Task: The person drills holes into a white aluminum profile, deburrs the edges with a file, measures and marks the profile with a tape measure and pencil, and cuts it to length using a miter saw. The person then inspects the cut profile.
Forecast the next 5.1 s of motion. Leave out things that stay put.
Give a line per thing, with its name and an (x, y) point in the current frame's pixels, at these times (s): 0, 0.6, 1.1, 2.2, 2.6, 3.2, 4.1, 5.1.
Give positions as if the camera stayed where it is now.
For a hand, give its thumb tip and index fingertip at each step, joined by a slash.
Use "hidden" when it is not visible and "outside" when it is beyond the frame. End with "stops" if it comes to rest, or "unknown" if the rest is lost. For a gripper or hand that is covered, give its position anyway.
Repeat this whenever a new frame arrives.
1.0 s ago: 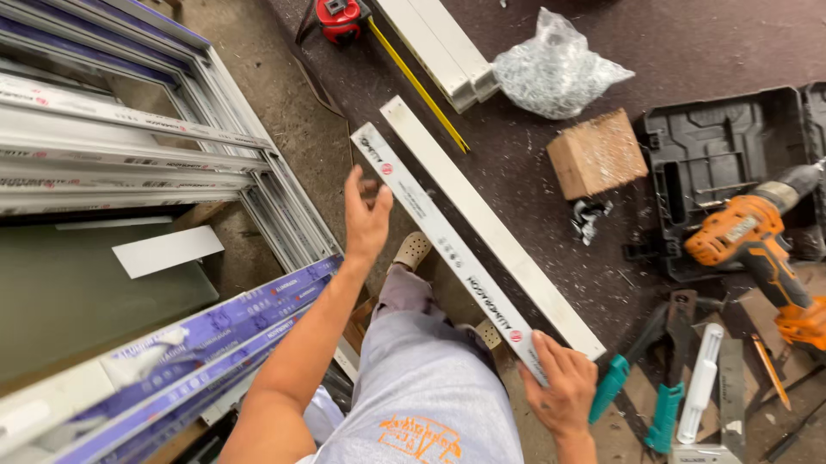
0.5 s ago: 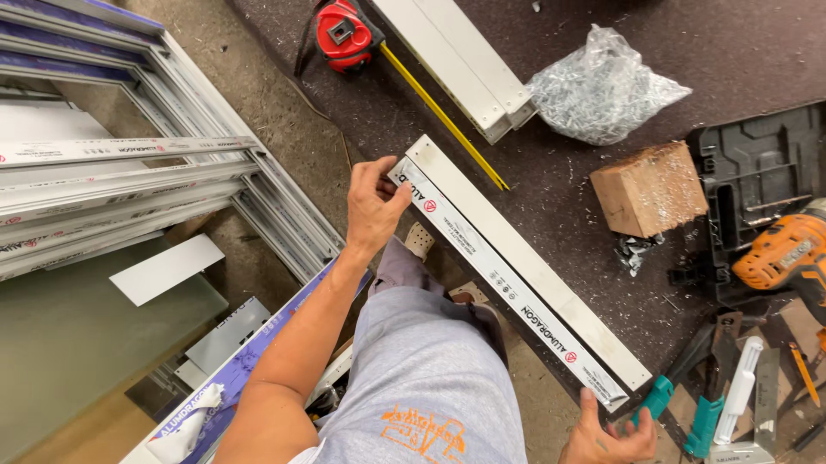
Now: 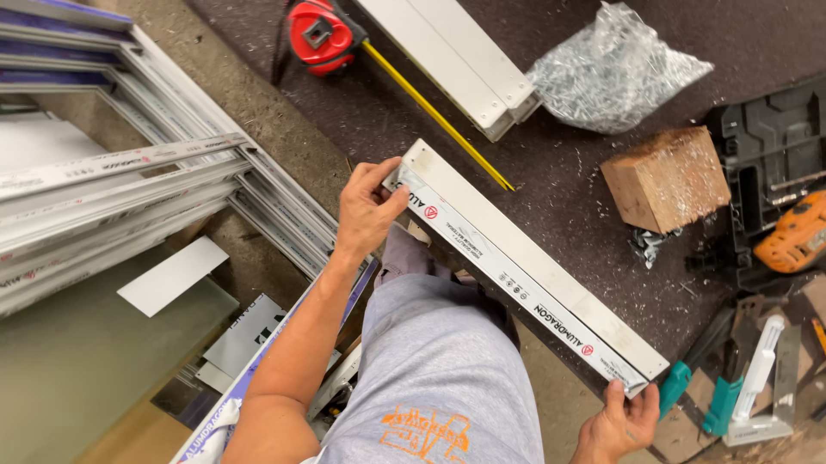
white aluminum profile with ALUMDRAGON printed film: (516, 281) (498, 274) (516, 287) (517, 285) (522, 290) (520, 284) (501, 277) (515, 287)
left hand: (407, 190)/(400, 160) (399, 189)/(396, 162) (407, 193)/(409, 165) (408, 190)/(399, 159) (412, 196)/(406, 150) (409, 192)/(424, 138) (412, 192)/(415, 143) (386, 178)/(400, 132)
right hand: (613, 383)/(647, 380) (614, 380)/(643, 377) (616, 379)/(640, 380) (615, 378)/(641, 378) (627, 369)/(657, 366) (628, 375)/(659, 378) (621, 379)/(647, 378) (628, 379)/(655, 381)

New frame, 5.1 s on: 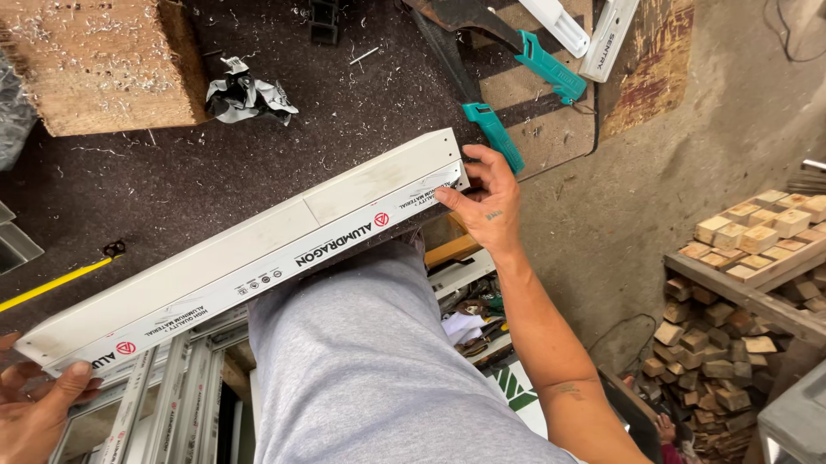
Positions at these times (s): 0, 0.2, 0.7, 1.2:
right hand: (437, 188)/(461, 151) (435, 189)/(459, 148) (434, 195)/(455, 131) (437, 193)/(456, 132)

